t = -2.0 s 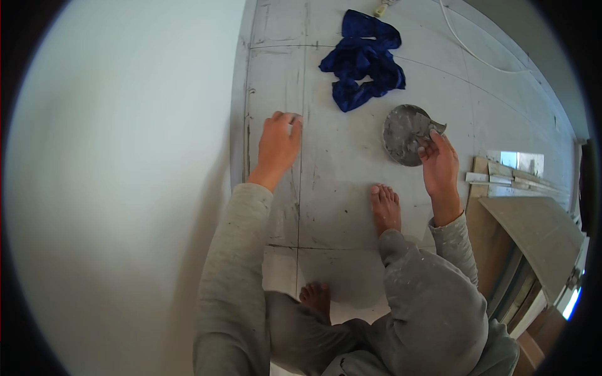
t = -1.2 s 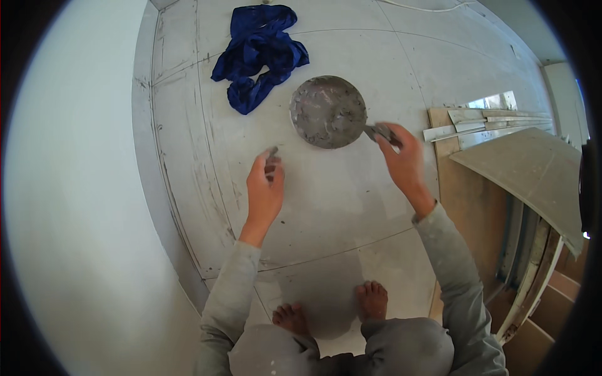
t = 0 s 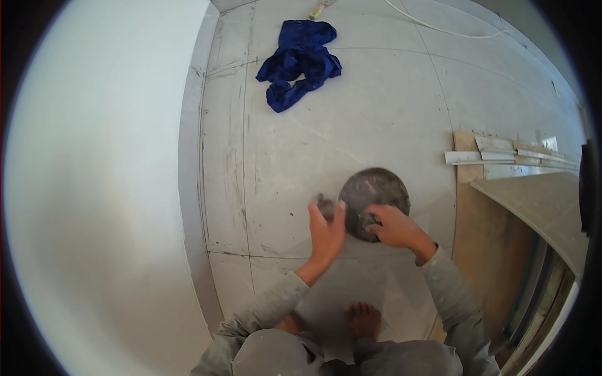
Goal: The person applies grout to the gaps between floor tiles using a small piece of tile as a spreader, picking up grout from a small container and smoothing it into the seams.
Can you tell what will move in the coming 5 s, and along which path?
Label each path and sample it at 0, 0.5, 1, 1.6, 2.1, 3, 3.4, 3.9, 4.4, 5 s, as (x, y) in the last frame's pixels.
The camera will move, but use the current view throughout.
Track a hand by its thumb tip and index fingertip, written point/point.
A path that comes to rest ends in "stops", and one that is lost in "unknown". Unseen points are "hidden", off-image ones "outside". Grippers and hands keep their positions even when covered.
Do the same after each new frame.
round grout bowl: (374, 203) (354, 197) stops
blue cloth: (300, 61) (330, 66) (411, 138) (410, 150) stops
small grout-covered tile spreader: (369, 222) (394, 243) (412, 219) (428, 225) (451, 261) (419, 263) (408, 264) (323, 269) (295, 279) (334, 259)
left hand: (334, 198)/(313, 186) (343, 79)/(316, 52) (431, 169)/(426, 129) (363, 155)/(362, 124) (334, 206)/(325, 175) (269, 233)/(255, 212) (247, 275)/(235, 258) (267, 309)/(257, 292) (259, 318)/(246, 303) (257, 315)/(245, 299)
right hand: (371, 226)/(366, 214) (395, 246)/(390, 230) (417, 222)/(409, 205) (436, 229)/(432, 214) (454, 266)/(454, 252) (424, 267)/(425, 255) (414, 268)/(409, 254) (333, 272)/(321, 264) (303, 274)/(297, 273) (348, 262)/(341, 262)

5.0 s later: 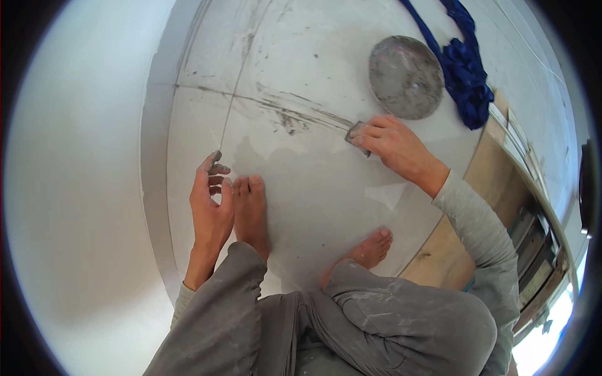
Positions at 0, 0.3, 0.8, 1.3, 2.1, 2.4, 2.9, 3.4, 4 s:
small grout-covered tile spreader: (357, 136) (412, 168) (440, 172) (422, 190) (428, 180) (416, 178) (439, 201) (439, 185) (455, 180)
left hand: (230, 181)/(222, 153) (247, 175)/(243, 146) (275, 167)/(277, 139) (395, 190)/(418, 172) (412, 151)/(416, 145) (409, 170)/(422, 169) (383, 207)/(389, 188) (369, 166)/(375, 156) (367, 161)/(374, 153)
right hand: (373, 147)/(364, 144) (423, 177)/(416, 164) (433, 188)/(434, 169) (429, 199)/(426, 191) (434, 185)/(430, 174) (425, 186)/(420, 170) (445, 206)/(448, 190) (439, 200)/(443, 185) (451, 196)/(455, 181)

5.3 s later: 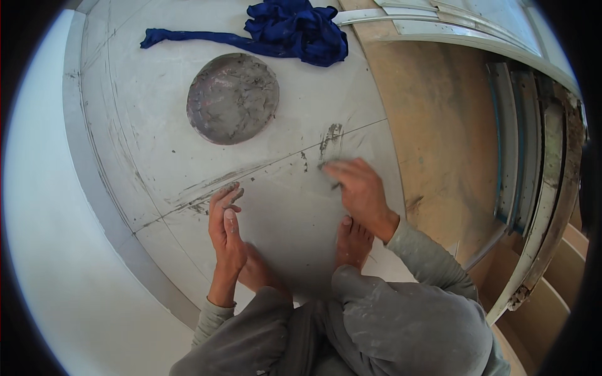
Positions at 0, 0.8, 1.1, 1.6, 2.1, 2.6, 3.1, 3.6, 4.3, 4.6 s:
small grout-covered tile spreader: (329, 173) (322, 143) (351, 130) (331, 137) (290, 181) (273, 178) (334, 132) (318, 138) (239, 194) (255, 195)
right hand: (347, 168)/(335, 155) (332, 163)/(318, 151) (358, 149)/(351, 131) (337, 154)/(327, 136) (307, 188)/(290, 177) (285, 190)/(270, 177) (339, 146)/(330, 127) (317, 152)/(307, 131) (255, 201)/(237, 194) (270, 194)/(253, 182)

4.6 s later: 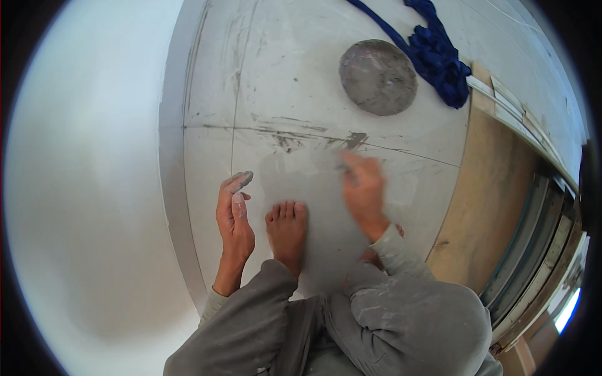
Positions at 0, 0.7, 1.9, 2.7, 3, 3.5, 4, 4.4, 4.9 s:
small grout-covered tile spreader: (345, 164) (276, 145) (324, 159) (322, 133) (342, 147) (315, 141) (433, 169) (424, 166) (439, 164)
left hand: (238, 192)/(252, 174) (217, 214)/(224, 196) (215, 219)/(221, 203) (217, 215)/(225, 199) (217, 214)/(225, 197) (222, 210)/(231, 193) (216, 218)/(225, 201) (215, 217)/(225, 200) (222, 209)/(234, 192)
right hand: (357, 170)/(353, 152) (289, 147)/(281, 133) (331, 149)/(316, 151) (328, 128)/(317, 135) (353, 142)/(339, 146) (330, 136)/(317, 143) (446, 166)/(428, 170) (431, 174)/(415, 157) (436, 171)/(438, 153)

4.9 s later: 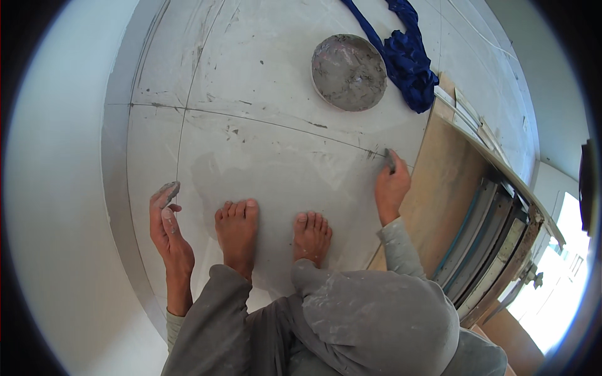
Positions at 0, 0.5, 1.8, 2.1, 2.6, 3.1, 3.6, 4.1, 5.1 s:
small grout-covered tile spreader: (389, 160) (229, 108) (233, 144) (186, 116) (204, 169) (184, 167) (205, 148) (186, 178) (186, 162)
left hand: (163, 208)/(174, 187) (158, 220)/(166, 198) (148, 250)/(152, 233) (149, 252)/(153, 233) (150, 257)/(153, 239) (154, 259)/(156, 242) (152, 248)/(157, 230) stops
right hand: (385, 166)/(388, 149) (233, 113)/(226, 100) (235, 133)/(229, 139) (204, 119)/(189, 120) (208, 163)/(192, 158) (205, 175)/(182, 172) (218, 149)/(199, 140) (195, 179)/(190, 173) (197, 159)/(186, 158)

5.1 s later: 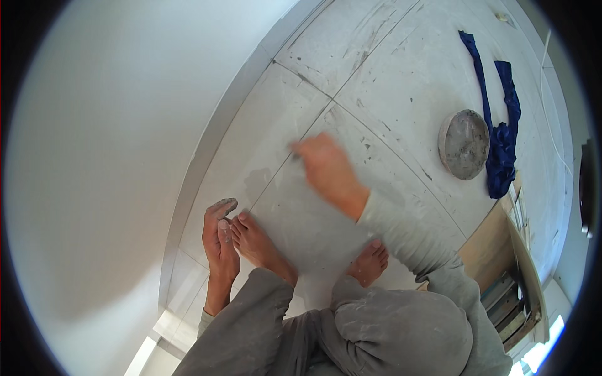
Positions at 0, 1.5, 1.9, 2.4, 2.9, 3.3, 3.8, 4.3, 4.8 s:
small grout-covered tile spreader: (297, 151) (301, 139) (286, 154) (279, 195) (290, 185) (257, 217) (254, 214) (301, 146) (289, 144)
left hand: (220, 220)/(231, 203) (224, 214)/(234, 199) (223, 224)/(230, 208) (213, 228)/(220, 212) (215, 228)/(224, 212) (213, 226)/(222, 210) (215, 226)/(224, 209) (217, 226)/(227, 209) (222, 223)/(232, 206)
right hand: (311, 155)/(300, 148) (314, 152)/(304, 143) (294, 173)/(283, 163) (291, 202)/(275, 192) (311, 183)/(289, 175) (271, 225)/(261, 216) (269, 217)/(258, 209) (317, 156)/(301, 147) (298, 155)/(289, 150)

